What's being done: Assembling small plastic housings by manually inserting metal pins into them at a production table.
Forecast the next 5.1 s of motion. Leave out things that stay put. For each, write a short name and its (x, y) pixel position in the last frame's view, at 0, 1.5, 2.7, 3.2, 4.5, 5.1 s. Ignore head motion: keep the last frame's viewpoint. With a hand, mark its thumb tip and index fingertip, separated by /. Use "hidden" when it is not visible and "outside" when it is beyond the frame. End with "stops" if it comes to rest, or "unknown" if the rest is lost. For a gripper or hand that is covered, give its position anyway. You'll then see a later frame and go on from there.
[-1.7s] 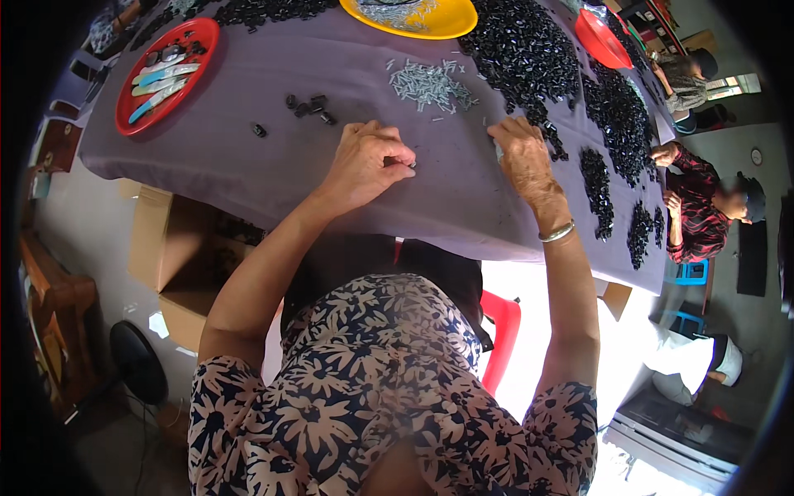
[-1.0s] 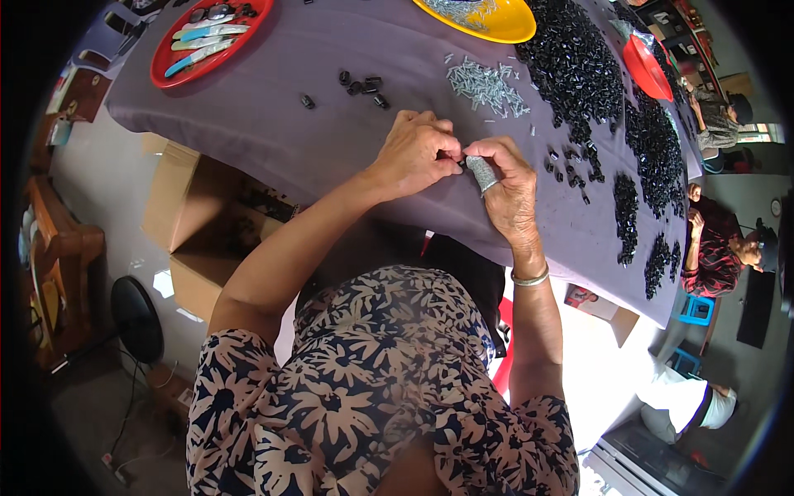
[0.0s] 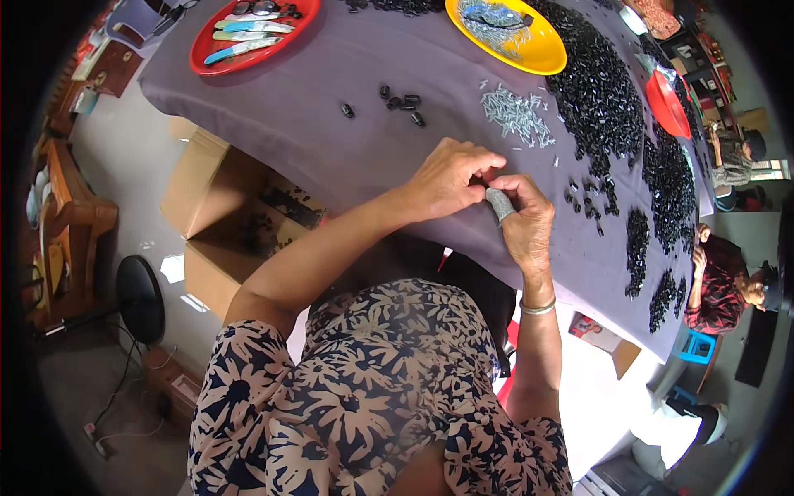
black plastic housing: (483, 185) (485, 167) (417, 89) stops
black plastic housing: hidden hidden hidden (542, 175) (485, 180) (478, 184)
left hand: (478, 188)/(498, 162) (475, 184)/(488, 155) (446, 136)/(454, 129) (481, 168)/(490, 150) (480, 188)/(486, 176) (471, 188)/(473, 181)
right hand: (490, 191)/(493, 184) (483, 181)/(481, 180) (596, 178)/(594, 172) (555, 181)/(555, 174) (488, 181)/(491, 178) (520, 152)/(522, 144)

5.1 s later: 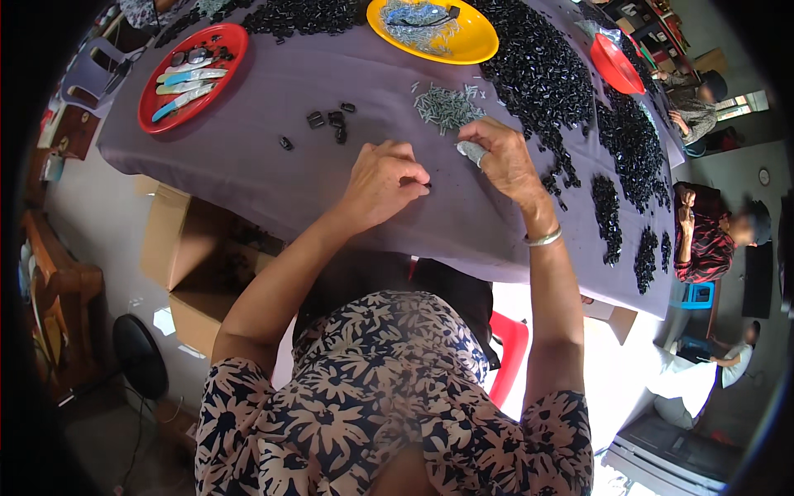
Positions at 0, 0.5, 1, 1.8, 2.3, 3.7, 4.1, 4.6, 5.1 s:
small silver pin: hidden (449, 156) (432, 177) hidden hidden hidden hidden hidden hidden
right hand: (463, 145)/(463, 137) (450, 159)/(452, 156) (437, 175)/(435, 170) (427, 172)/(426, 168) (452, 177)/(448, 169) (525, 168)/(528, 160) (459, 178)/(458, 171) (457, 182)/(432, 171) (440, 179)/(436, 178)

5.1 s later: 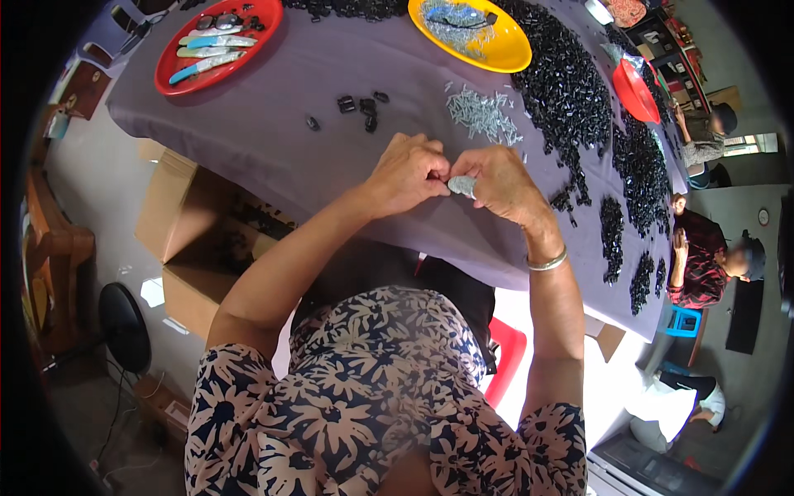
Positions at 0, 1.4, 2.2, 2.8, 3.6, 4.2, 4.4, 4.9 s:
black plastic housing: (445, 182) hidden hidden hidden (373, 115) stops
left hand: (444, 193)/(437, 185) (440, 192)/(441, 178) (437, 187)/(443, 172) (423, 160)/(429, 154) (417, 144)/(422, 135) (412, 143)/(416, 136) (414, 143)/(417, 136) (414, 148)/(419, 143)
right hand: (461, 179)/(457, 178) (440, 180)/(449, 179) (446, 175)/(440, 174) (476, 190)/(484, 180) (556, 187)/(560, 175) (581, 192)/(579, 179) (572, 183)/(569, 172) (566, 164)/(567, 156)

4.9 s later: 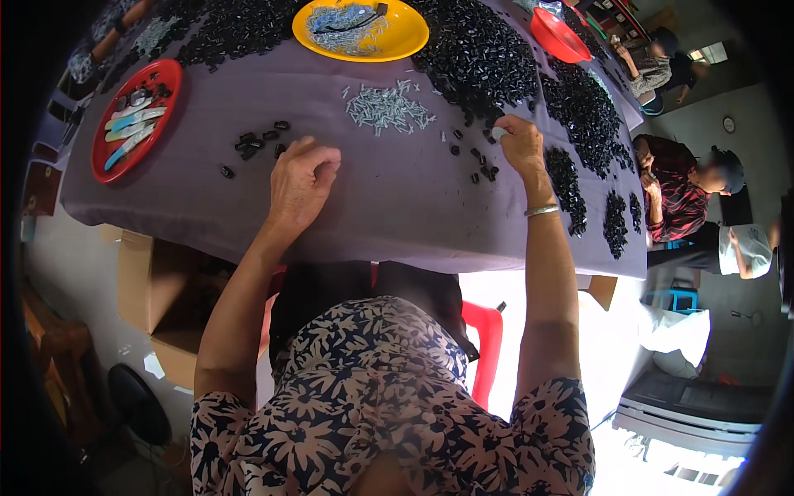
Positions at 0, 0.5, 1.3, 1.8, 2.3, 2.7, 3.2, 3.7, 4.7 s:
left hand: (330, 165)/(333, 159) (330, 165)/(333, 161) (330, 166)/(331, 159) (331, 167)/(332, 159) (325, 162)/(328, 156) (334, 163)/(336, 155) (380, 195)/(378, 167) (377, 201)/(380, 176) (364, 194)/(367, 185)
right hand: (498, 131)/(497, 123) (461, 116)/(468, 109) (486, 176)/(489, 169) (467, 171)/(479, 154) (516, 168)/(518, 159) (496, 148)/(494, 141) (408, 177)/(407, 170) (391, 191)/(383, 182) (428, 135)/(426, 133)

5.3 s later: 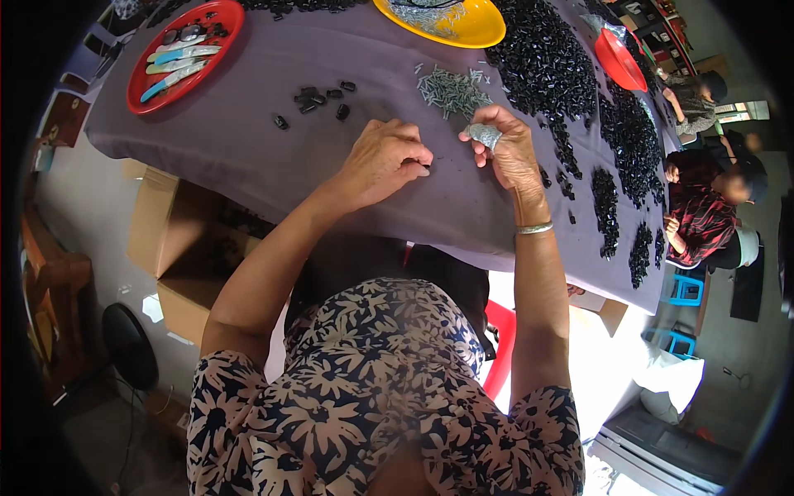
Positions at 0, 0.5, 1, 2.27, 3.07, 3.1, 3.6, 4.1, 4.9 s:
small silver pin: (464, 131) (465, 132) (466, 127) (444, 151) (431, 161) (432, 161) hidden hidden hidden
right hand: (469, 127)/(468, 122) (469, 127)/(468, 123) (464, 126)/(467, 122) (449, 148)/(446, 146) (442, 163)/(440, 153) (442, 162)/(440, 153) (444, 172)/(430, 158) (438, 164)/(434, 152) (437, 157)/(437, 147)

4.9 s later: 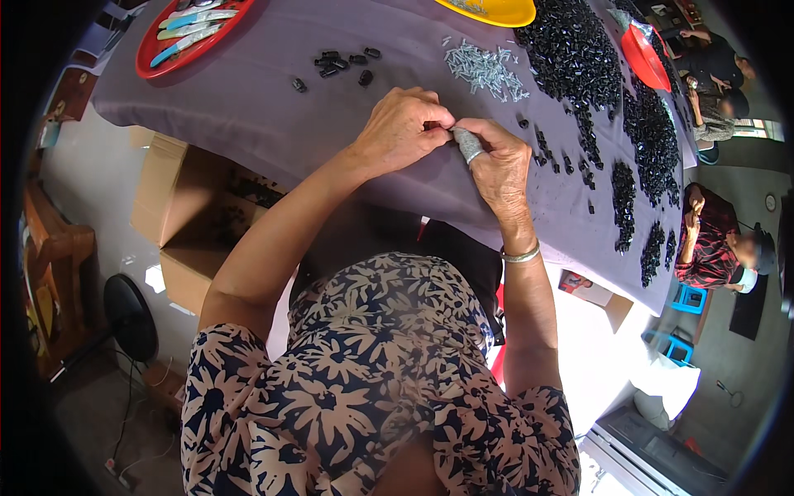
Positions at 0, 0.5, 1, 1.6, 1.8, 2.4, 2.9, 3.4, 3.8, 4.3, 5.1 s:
right hand: (461, 131)/(462, 122) (457, 128)/(462, 122) (459, 134)/(461, 124) (463, 130)/(463, 121) (483, 121)/(485, 111) (462, 131)/(464, 122) (456, 129)/(457, 123) (452, 127)/(453, 122) (495, 143)/(500, 132) (554, 153)/(557, 145) (492, 137)/(490, 124)

